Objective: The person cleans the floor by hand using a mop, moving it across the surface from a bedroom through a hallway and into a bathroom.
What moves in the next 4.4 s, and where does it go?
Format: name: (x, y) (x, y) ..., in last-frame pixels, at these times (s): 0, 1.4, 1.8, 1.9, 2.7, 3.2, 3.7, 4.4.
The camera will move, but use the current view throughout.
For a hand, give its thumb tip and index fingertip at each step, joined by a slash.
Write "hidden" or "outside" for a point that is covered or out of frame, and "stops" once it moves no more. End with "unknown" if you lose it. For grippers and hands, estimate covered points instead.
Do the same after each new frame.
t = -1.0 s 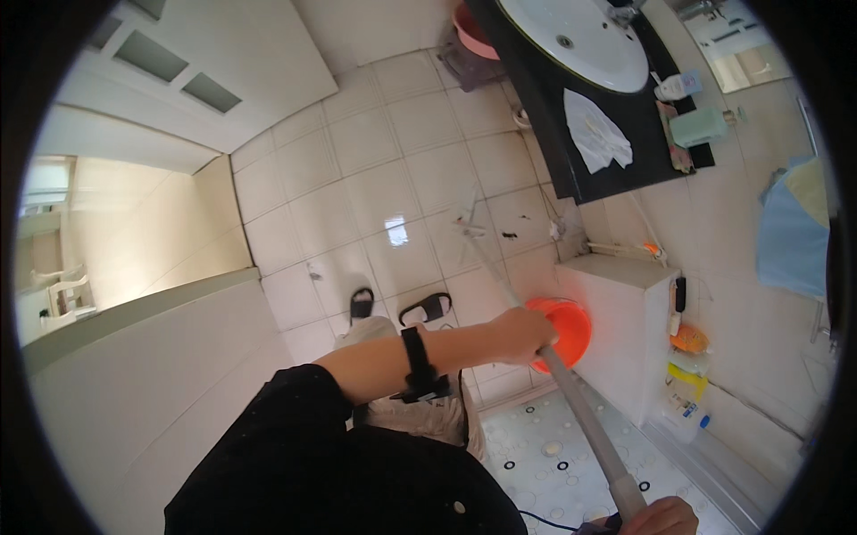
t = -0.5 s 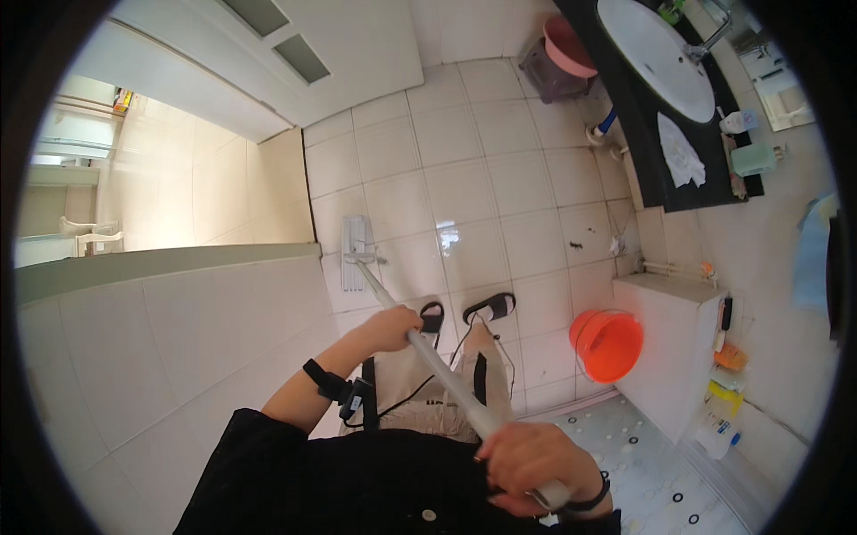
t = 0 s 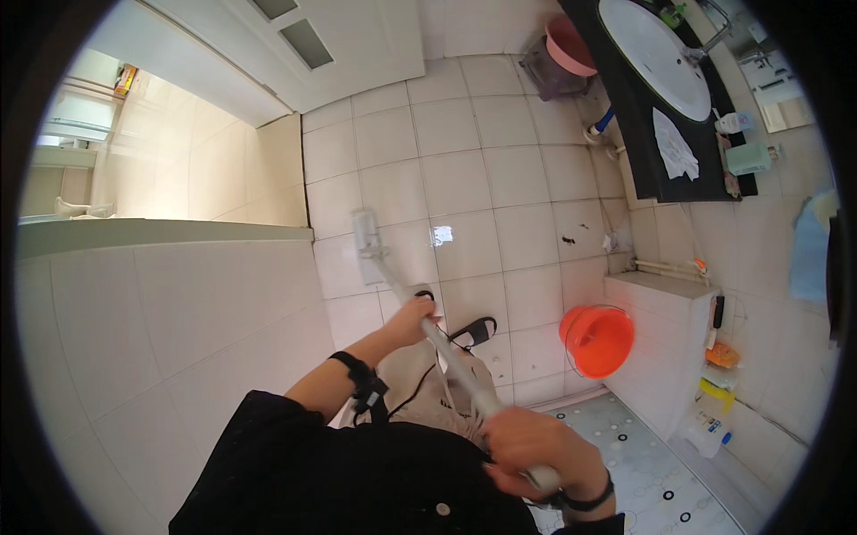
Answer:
gray flat mop: (426, 324) (738, 288) (718, 283) (712, 310) (529, 466) outside (309, 496) (351, 492)
gray mop handle end grip: (517, 444) (778, 346) (809, 363) (802, 403) outside outside outside outside
left hand: (424, 327)/(412, 324) (692, 282)/(691, 277) (715, 278)/(718, 279) (711, 301)/(714, 302) (542, 452)/(547, 460) (400, 466)/(420, 467) (295, 432)/(310, 433) (349, 444)/(358, 445)
right hand: (473, 474)/(498, 473) (775, 335)/(779, 335) (814, 351)/(811, 360) (813, 395)/(805, 401) outside outside outside outside

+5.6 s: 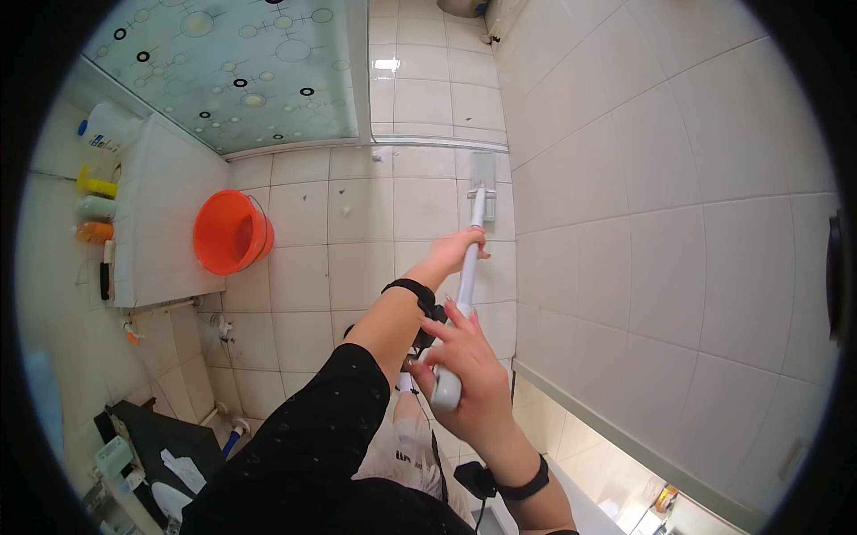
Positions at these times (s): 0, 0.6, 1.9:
gray flat mop: (471, 257) (265, 317) (188, 266)
gray mop handle end grip: (451, 368) (207, 532) (107, 431)
left hand: (465, 256)/(458, 250) (336, 321)/(321, 322) (256, 276)/(247, 275)
right hand: (392, 363)/(410, 360) (193, 533)/outside (95, 442)/(112, 449)

